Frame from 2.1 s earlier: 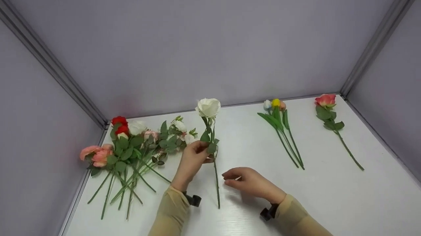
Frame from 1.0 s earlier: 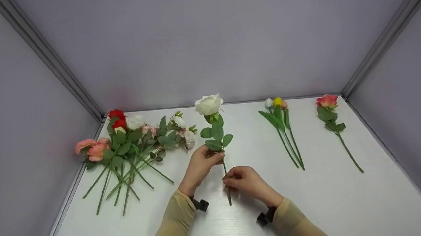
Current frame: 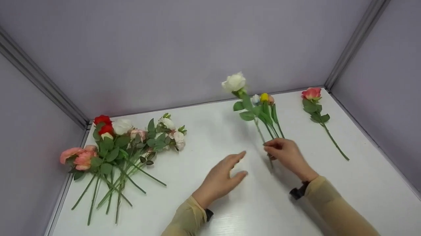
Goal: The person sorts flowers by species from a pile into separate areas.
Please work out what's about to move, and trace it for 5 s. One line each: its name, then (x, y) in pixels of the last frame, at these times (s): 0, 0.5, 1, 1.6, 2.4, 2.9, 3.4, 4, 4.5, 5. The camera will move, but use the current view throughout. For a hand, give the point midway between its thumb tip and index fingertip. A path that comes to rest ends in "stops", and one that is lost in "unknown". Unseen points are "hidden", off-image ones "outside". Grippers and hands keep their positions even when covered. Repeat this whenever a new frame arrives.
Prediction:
cream-white rose: (252, 115) (315, 116) (314, 119) stops
white rose with broad leaves: (108, 162) (108, 162) (108, 162) (108, 162) (108, 162) (106, 161) (104, 159) (172, 136) (209, 134) (200, 134)
left hand: (246, 161) (281, 186) (283, 189) (221, 161) (109, 163) (101, 167) (100, 160) (170, 142) (208, 142) (202, 141)
right hand: (264, 146) (326, 141) (328, 143) (293, 132) (186, 184) (185, 190) (192, 180) (215, 165) (218, 182) (217, 182)

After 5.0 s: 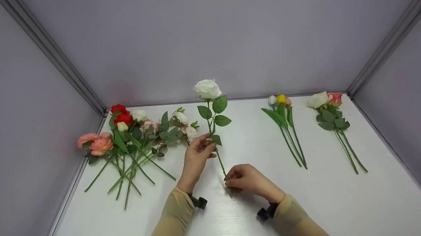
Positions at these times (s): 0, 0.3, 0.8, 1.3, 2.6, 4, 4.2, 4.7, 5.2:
white rose with broad leaves: (213, 131) (215, 131) (216, 130) (214, 128) (341, 123) (339, 127) stops
left hand: (214, 138) (215, 139) (217, 140) (216, 139) (291, 195) (281, 193) (269, 184) (179, 145) (141, 151)
right hand: (226, 181) (226, 181) (226, 174) (226, 170) (349, 149) (349, 148) (337, 142) (258, 153) (198, 181)

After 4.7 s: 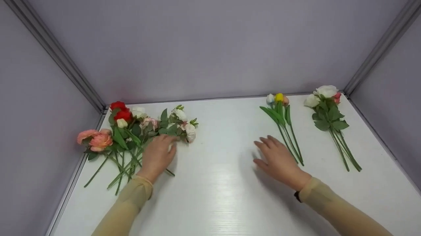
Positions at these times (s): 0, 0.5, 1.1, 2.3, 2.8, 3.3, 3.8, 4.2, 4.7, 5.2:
cream tulip: (139, 145) (141, 148) (146, 137) (223, 137) (220, 137) (218, 136) (217, 135) (224, 137) (269, 127) (274, 129)
left hand: (178, 141) (141, 148) (148, 138) (226, 144) (225, 143) (223, 141) (222, 139) (226, 141) (244, 167) (255, 181)
right hand: (255, 150) (197, 177) (210, 171) (226, 171) (227, 169) (227, 167) (228, 164) (234, 166) (275, 146) (281, 142)

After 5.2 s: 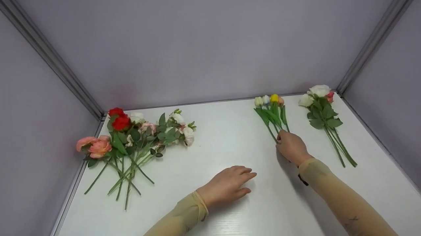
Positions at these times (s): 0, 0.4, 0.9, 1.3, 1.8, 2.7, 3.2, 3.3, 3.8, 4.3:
peach tulip: (128, 155) (128, 155) (128, 155) (128, 155) (128, 155) (177, 135) (216, 129) (218, 131) stops
left hand: (253, 180) (250, 178) (179, 145) (125, 151) (129, 155) (179, 136) (218, 135) (220, 136) (224, 143) (223, 142)
right hand: (278, 141) (278, 143) (247, 143) (196, 170) (174, 187) (212, 163) (224, 172) stops

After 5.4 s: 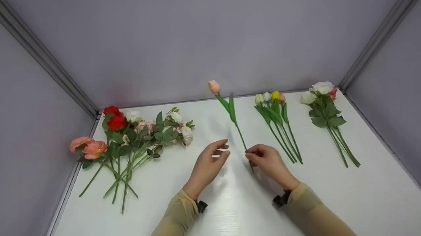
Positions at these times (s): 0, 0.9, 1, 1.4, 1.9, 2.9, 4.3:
peach tulip: (236, 123) (278, 124) stops
pale blush spray rose with bud: (155, 151) (155, 151) (155, 151) (155, 151) (155, 151) (151, 155) (223, 137)
left hand: (228, 144) (256, 181) (256, 182) (238, 169) (164, 146) (151, 154) (220, 139)
right hand: (244, 154) (287, 145) (287, 145) (282, 140) (237, 151) (177, 187) (225, 167)

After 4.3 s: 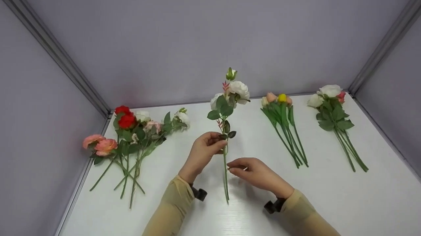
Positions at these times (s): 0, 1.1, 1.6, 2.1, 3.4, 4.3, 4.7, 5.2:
left hand: (225, 139) (228, 146) (226, 144) (225, 143) (229, 137) (178, 135) (113, 162) (125, 164)
right hand: (230, 167) (231, 176) (231, 170) (230, 175) (250, 165) (240, 162) (218, 168) (213, 178)

